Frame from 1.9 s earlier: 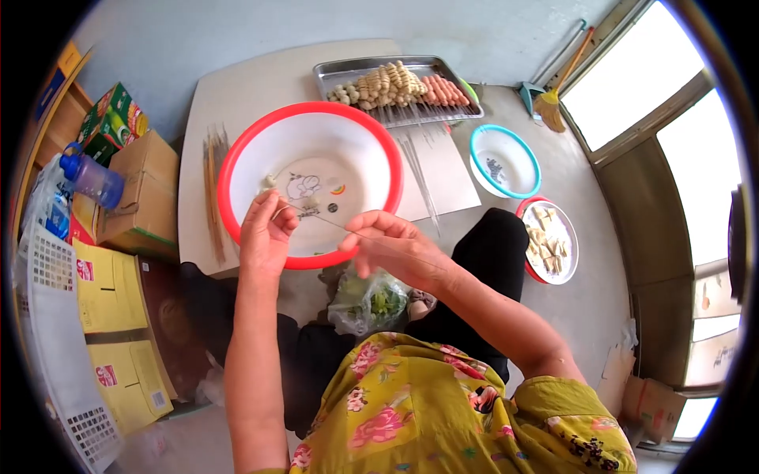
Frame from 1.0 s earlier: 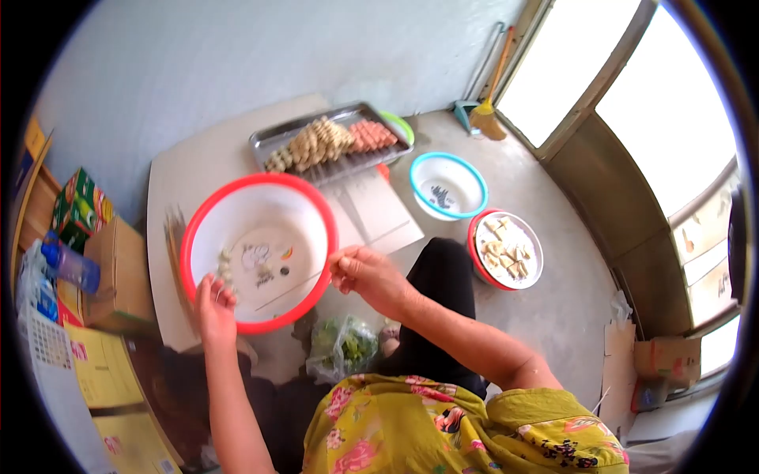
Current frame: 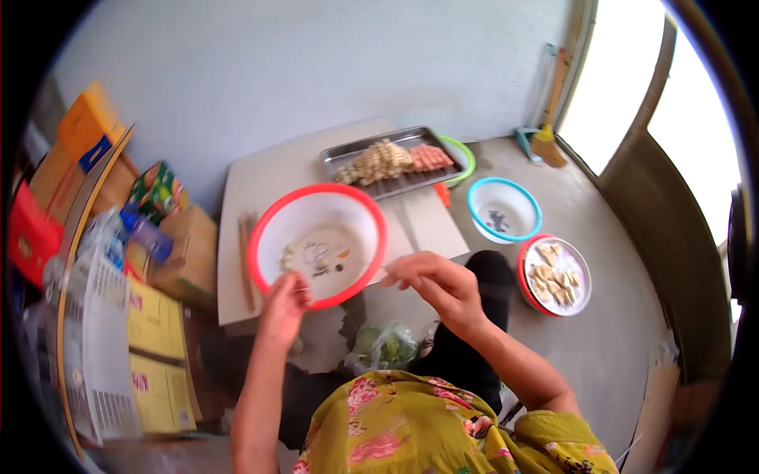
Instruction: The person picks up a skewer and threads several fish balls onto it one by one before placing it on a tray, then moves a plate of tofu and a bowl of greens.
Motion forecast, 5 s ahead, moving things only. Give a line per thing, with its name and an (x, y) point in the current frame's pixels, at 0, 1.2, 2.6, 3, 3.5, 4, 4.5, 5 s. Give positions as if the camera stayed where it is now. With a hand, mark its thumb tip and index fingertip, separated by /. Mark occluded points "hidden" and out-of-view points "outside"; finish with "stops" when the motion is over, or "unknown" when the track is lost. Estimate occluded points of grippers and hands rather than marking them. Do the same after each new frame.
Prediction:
thin metal skewer: hidden hidden (364, 245) (335, 268) (337, 273) (341, 273) stops
pale fish ball: hidden hidden (305, 245) (290, 220) (290, 219) (293, 218) (297, 217) (300, 218)
left hand: (288, 275)/(297, 273) (227, 279)/(230, 269) (301, 246)/(300, 240) (281, 219)/(289, 215) (280, 218)/(290, 216) (285, 217)/(294, 215) stops
right hand: (413, 283)/(399, 277) (364, 245)/(355, 247) (364, 242)/(356, 247) (328, 252)/(318, 253) (327, 262)/(319, 266) (334, 260)/(325, 265) stops

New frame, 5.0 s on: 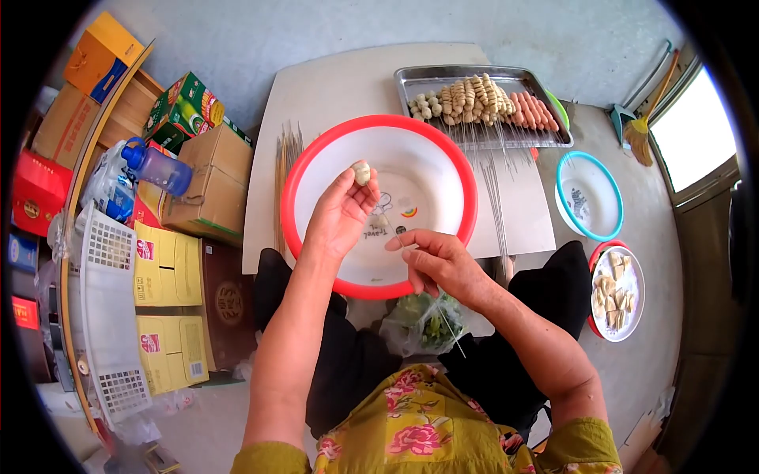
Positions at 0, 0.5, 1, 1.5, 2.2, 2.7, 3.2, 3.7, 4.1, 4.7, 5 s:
thin metal skewer: (416, 274) (417, 261) (442, 234) (467, 225) (430, 266) (424, 265) (425, 265) (423, 264) (418, 258) (408, 240) (411, 240)
pale fish ball: (362, 173) (379, 179) (430, 175) (460, 168) (400, 221) (394, 222) (394, 222) (394, 220) (393, 216) (381, 198) (383, 198)
left hand: (347, 170)/(362, 164) (366, 176)/(379, 170) (389, 188)/(400, 183) (382, 236)/(388, 221) (353, 175)/(362, 167) (347, 172)/(358, 165) (350, 173)/(359, 165) (353, 175)/(363, 166) (361, 178)/(370, 169) stops
right hand: (410, 253)/(393, 251) (411, 242)/(394, 240) (439, 202)/(425, 209) (467, 199)/(451, 203) (421, 246)/(409, 255) (414, 246)/(402, 253) (413, 246)/(403, 254) (414, 245)/(402, 251) (411, 243)/(400, 248) stops

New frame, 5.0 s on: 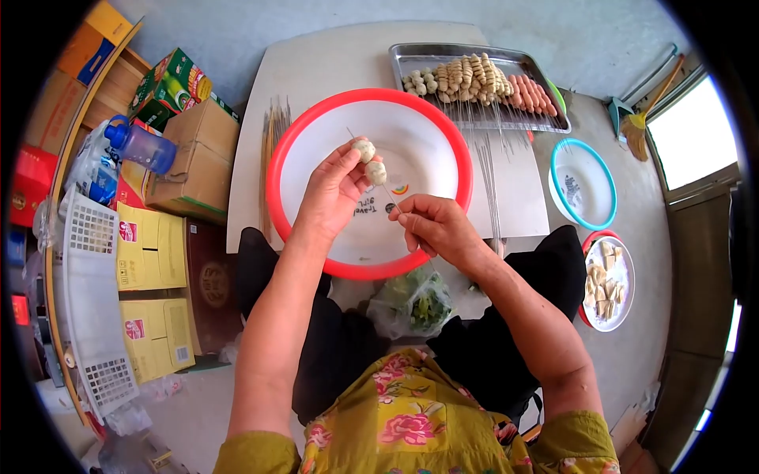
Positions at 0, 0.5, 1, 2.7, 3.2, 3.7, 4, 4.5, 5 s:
thin metal skewer: (403, 217) (407, 215) (406, 211) (398, 235) (398, 235) (396, 234) (396, 231) (398, 224) (387, 222)
pale fish ball: (375, 172) (386, 177) (387, 176) (372, 198) (371, 198) (370, 196) (370, 192) (374, 185) (349, 175)
pale fish ball: (363, 149) (376, 154) (375, 156) (357, 178) (357, 179) (356, 176) (356, 173) (361, 165) (337, 155)
pale fish ball: hidden hidden hidden (332, 144) (332, 143) (336, 143) (340, 145) (350, 148) (326, 139)
left hand: (355, 150)/(365, 141) (366, 154)/(375, 144) (329, 198)/(333, 188) (324, 143)/(330, 140) (324, 143)/(330, 140) (327, 143)/(334, 139) (331, 144)/(340, 141) (338, 146)/(352, 142) (318, 141)/(334, 130)
right hand: (404, 217)/(395, 222) (407, 213)/(398, 218) (406, 211)/(396, 218) (397, 230)/(387, 236) (395, 229)/(386, 235) (393, 228)/(383, 233) (392, 226)/(382, 231) (394, 221)/(386, 226) (390, 229)/(384, 229)

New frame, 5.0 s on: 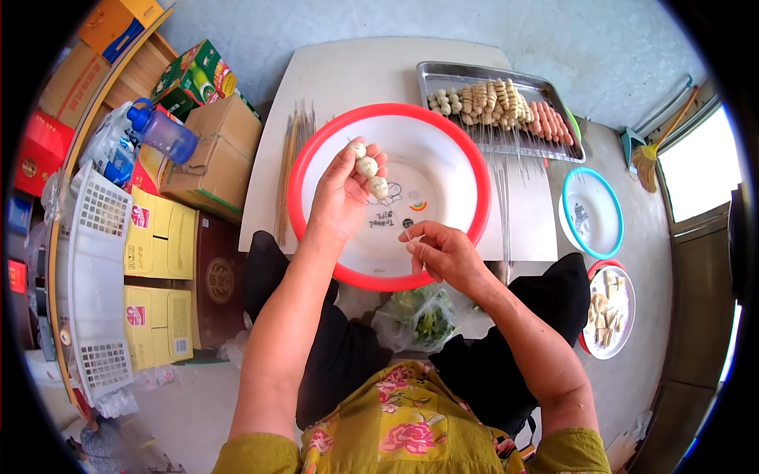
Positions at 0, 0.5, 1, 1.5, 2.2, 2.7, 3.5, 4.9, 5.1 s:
thin metal skewer: (409, 237) (407, 239) (406, 241) (439, 214) (485, 132) (477, 130) hidden hidden hidden
thin metal skewer: hidden hidden hidden hidden hidden hidden hidden (279, 195) (347, 178)
pale fish ball: (377, 187) (374, 189) (371, 188) (417, 156) (468, 96) (461, 98) hidden hidden hidden
pale fish ball: (366, 167) (364, 169) (362, 168) (409, 135) (465, 87) (458, 90) hidden hidden hidden
pale fish ball: (357, 149) (355, 152) (353, 150) (404, 119) (461, 79) (455, 83) hidden hidden hidden
left hand: (350, 151)/(365, 142) (347, 151)/(361, 140) (344, 152)/(356, 140) (356, 163)/(365, 156) (356, 168)/(370, 163) (347, 172)/(361, 169) (261, 213)/(265, 207) (279, 224)/(279, 227) (323, 258)/(322, 261)
right hand: (412, 244)/(406, 243) (408, 251)/(402, 253) (409, 255)/(402, 252) (440, 234)/(433, 227) (481, 130)/(478, 133) (479, 132)/(473, 132) (450, 216)/(440, 209) (447, 228)/(437, 226) (448, 226)/(434, 218)

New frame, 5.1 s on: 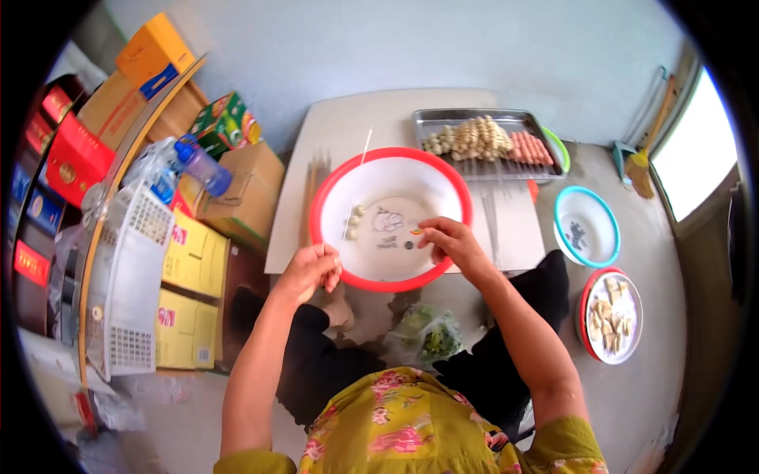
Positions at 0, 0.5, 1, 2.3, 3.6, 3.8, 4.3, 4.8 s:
thin metal skewer: (353, 199) (445, 224) (441, 228) (451, 229) (419, 267) (419, 268) (416, 263) (415, 256)
pale fish ball: hidden hidden hidden hidden (383, 189) (383, 189) (390, 191) (398, 196)
left hand: (336, 259)/(335, 261) (398, 299)/(396, 300) (405, 300)/(407, 296) (359, 235)/(357, 227) (376, 186)/(386, 186) (376, 187)/(386, 186) (382, 190)/(393, 188) (389, 193)/(401, 192)
right hand: (430, 231)/(421, 228) (446, 219)/(436, 221) (449, 216)/(439, 220) (455, 212)/(443, 217) (409, 240)/(397, 243) (409, 239)/(398, 243) (408, 237)/(397, 239) (409, 230)/(399, 232)

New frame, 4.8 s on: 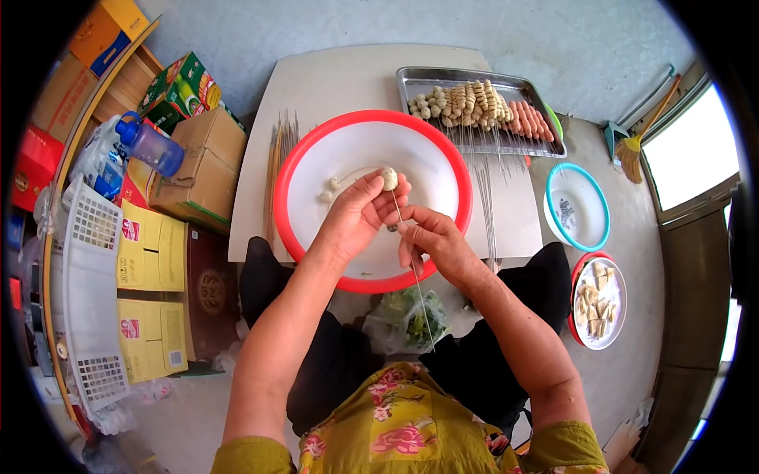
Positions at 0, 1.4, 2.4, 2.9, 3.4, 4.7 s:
pale fish ball: (388, 179) hidden (396, 225) (396, 225) (395, 225) (399, 212)
pale fish ball: hidden hidden (357, 159) (361, 160) (361, 161) (381, 169)
left hand: (377, 176)/(392, 173) (339, 211)/(337, 191) (348, 159)/(355, 153) (352, 161)/(360, 156) (354, 162)/(360, 153) (373, 170)/(381, 161)

